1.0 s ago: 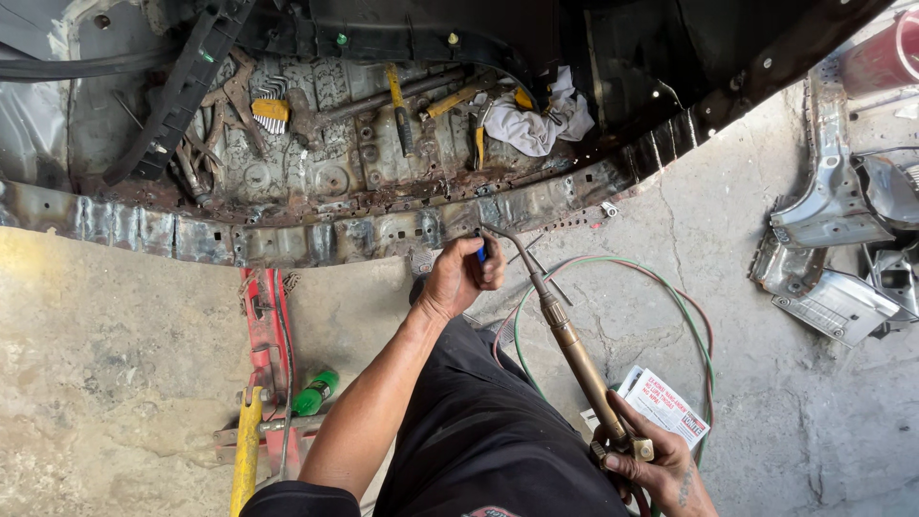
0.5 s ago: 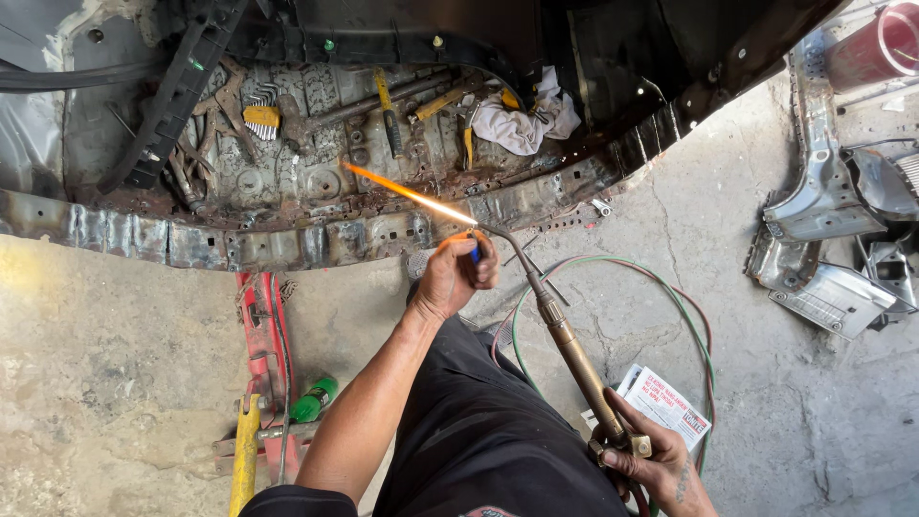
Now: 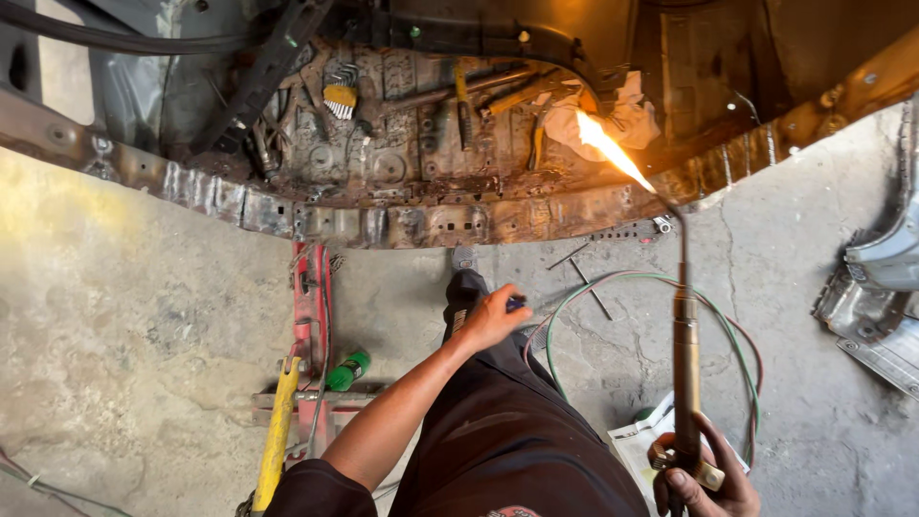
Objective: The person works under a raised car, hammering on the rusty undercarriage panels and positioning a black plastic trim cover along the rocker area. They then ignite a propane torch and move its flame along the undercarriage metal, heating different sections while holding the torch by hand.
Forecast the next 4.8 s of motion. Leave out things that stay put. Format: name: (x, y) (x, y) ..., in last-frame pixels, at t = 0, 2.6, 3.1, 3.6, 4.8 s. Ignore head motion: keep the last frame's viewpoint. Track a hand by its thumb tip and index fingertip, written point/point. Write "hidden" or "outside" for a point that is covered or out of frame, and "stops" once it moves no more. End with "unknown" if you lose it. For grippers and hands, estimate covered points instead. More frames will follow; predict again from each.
brass gas torch: (686, 373) hidden hidden (727, 412) (750, 456)
blue lighter: (515, 303) (368, 155) stops
silver locking C-clamp pliers: (261, 149) (261, 149) (273, 131) (243, 121) (557, 212)
left hand: (529, 308)/(521, 297) (311, 153)/(299, 150) (307, 156)/(262, 132) (246, 140)/(256, 121) (549, 272)/(561, 190)

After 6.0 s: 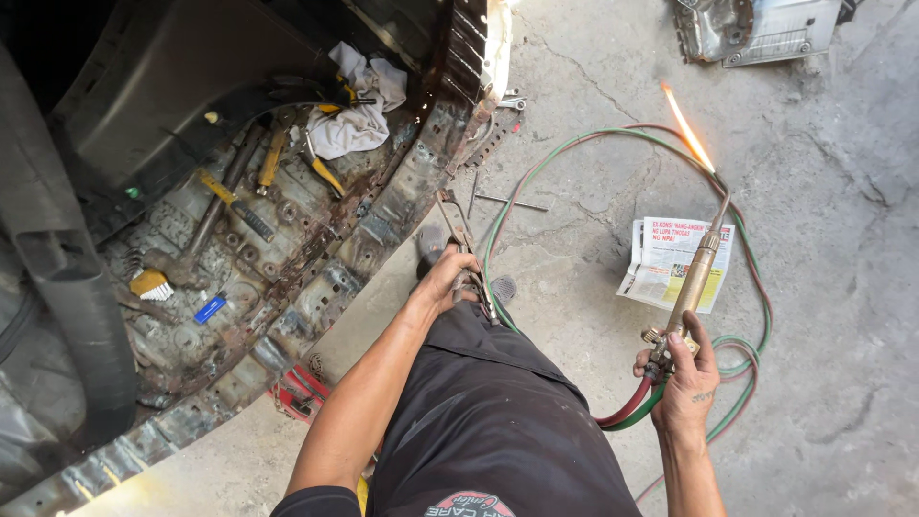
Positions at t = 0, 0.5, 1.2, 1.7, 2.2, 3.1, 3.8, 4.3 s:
brass gas torch: (692, 287) (698, 256) (707, 203) (715, 208) (681, 207) (695, 223) (686, 219) (687, 213)
silver locking C-clamp pliers: (468, 251) (460, 216) (452, 216) (449, 216) (466, 231) (335, 187) stops
left hand: (474, 266)/(473, 248) (479, 235)/(472, 228) (468, 225)/(465, 220) (469, 231)/(462, 223) (470, 260)/(472, 241) (428, 230)/(394, 186) (445, 227)/(409, 181) (448, 222)/(411, 176)
right hand: (676, 337)/(686, 312) (677, 309)/(691, 290) (703, 250)/(707, 232) (708, 256)/(715, 238) (676, 252)/(685, 235) (689, 262)/(697, 248) (682, 261)/(689, 248) (682, 257)/(689, 244)

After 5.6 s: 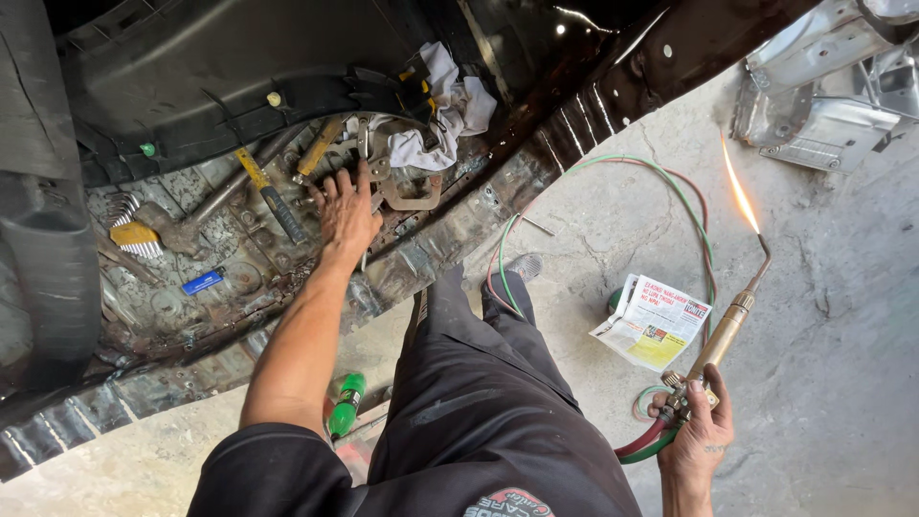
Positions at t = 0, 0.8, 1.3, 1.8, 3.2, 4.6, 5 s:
brass gas torch: (719, 340) (723, 367) (725, 337) (732, 333) (713, 362) (716, 357) (704, 355)
silver locking C-clamp pliers: (370, 180) (364, 155) (362, 156) (362, 156) (500, 307) (499, 253) (501, 252)
left hand: (381, 220)/(358, 160) (360, 193)/(353, 137) (390, 224)/(388, 190) (444, 306)/(446, 293) (492, 309)/(496, 316) (511, 267)/(510, 264) (515, 273)/(511, 265)
right hand: (695, 385)/(708, 367) (690, 409)/(708, 392) (697, 381)/(714, 361) (716, 375)/(714, 362) (692, 403)/(689, 390) (698, 404)/(694, 391) (689, 406)/(683, 400)

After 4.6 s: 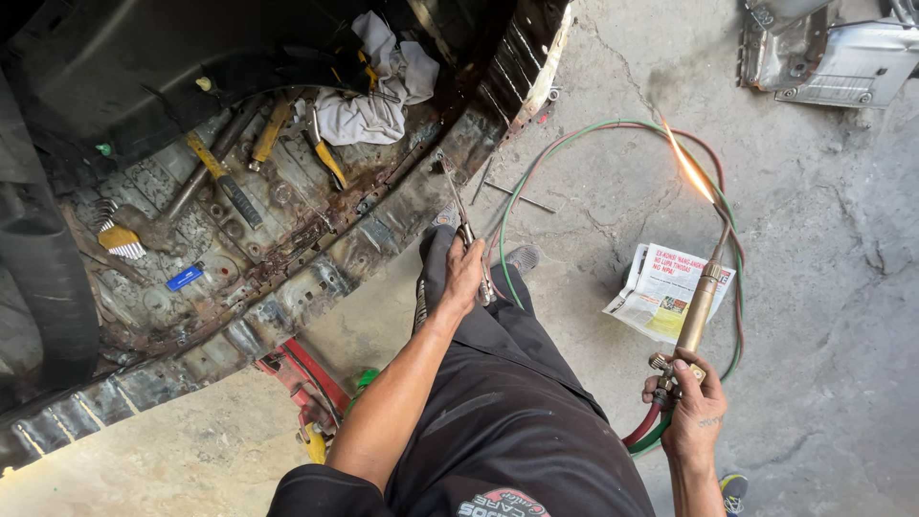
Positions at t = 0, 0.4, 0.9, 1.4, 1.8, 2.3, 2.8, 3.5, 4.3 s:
brass gas torch: (698, 313) (684, 312) (676, 307) (672, 301) stops
left hand: (480, 241)/(481, 239) (486, 248)/(483, 241) (484, 234)/(478, 238) (485, 245)/(480, 252) (482, 244)/(479, 253) (481, 251)/(480, 263) (474, 249)/(475, 252) (481, 258)/(480, 260) (478, 234)/(478, 248)
right hand: (680, 363)/(678, 351) (671, 366)/(666, 361) (666, 363)/(659, 358) (663, 358)/(656, 353) (663, 354)/(657, 349) stops

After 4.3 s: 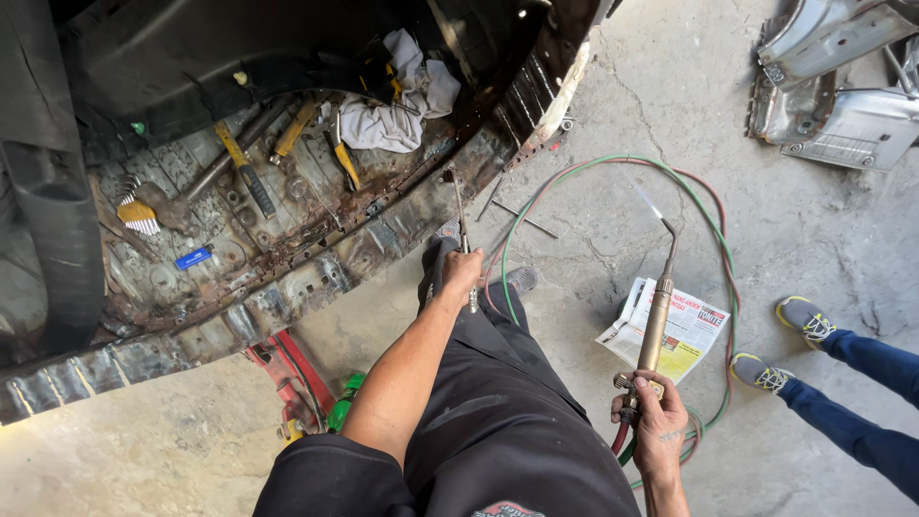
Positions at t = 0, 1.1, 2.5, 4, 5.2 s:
brass gas torch: (655, 329) (656, 331) (650, 330) (613, 359) (643, 312)
left hand: (482, 249)/(480, 262) (480, 249)/(469, 259) (482, 259)/(466, 264) (402, 299)/(390, 247) (202, 328)/(190, 336)
right hand: (641, 380)/(636, 374) (640, 380)/(634, 372) (639, 377)/(635, 370) (601, 406)/(604, 401) (609, 316)/(610, 311)

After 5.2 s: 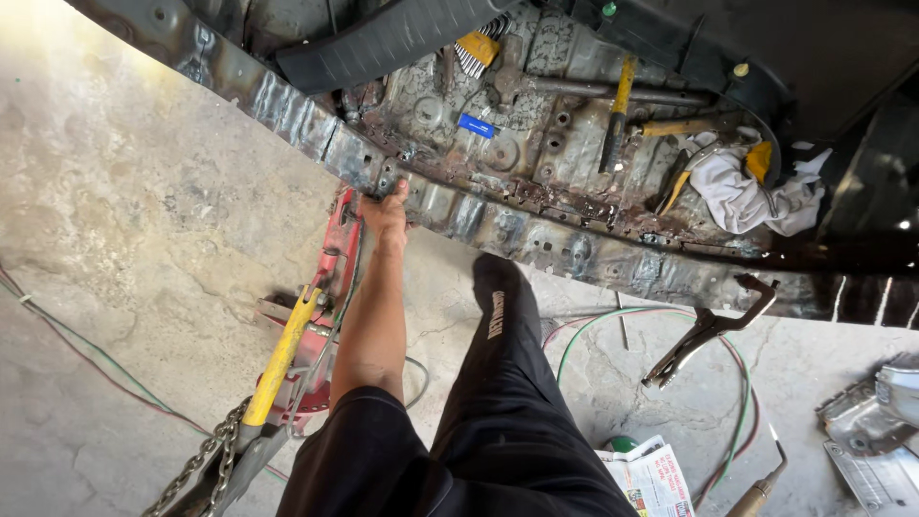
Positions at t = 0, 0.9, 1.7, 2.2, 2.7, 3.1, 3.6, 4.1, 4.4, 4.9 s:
brass gas torch: (750, 501) (689, 511) (647, 514) (649, 498) (650, 484) (651, 473) (617, 481) (599, 463) (593, 458) (595, 469)
long black plastic trim cover: (409, 29) (409, 29) (409, 29) outside outside outside outside stops
wide curved black plastic panel: (732, 29) (732, 29) (732, 29) (732, 29) (732, 29) (732, 29) (732, 29) outside outside (766, 3)
left hand: (406, 172)/(381, 164) (407, 217)/(401, 244) (466, 151)/(475, 129) (466, 63)/(474, 76) outside outside (641, 37)/(647, 11) (624, 25)/(690, 6) outside (612, 35)/(648, 6)
right hand: (715, 477)/(710, 470) outside/(664, 511) outside unknown

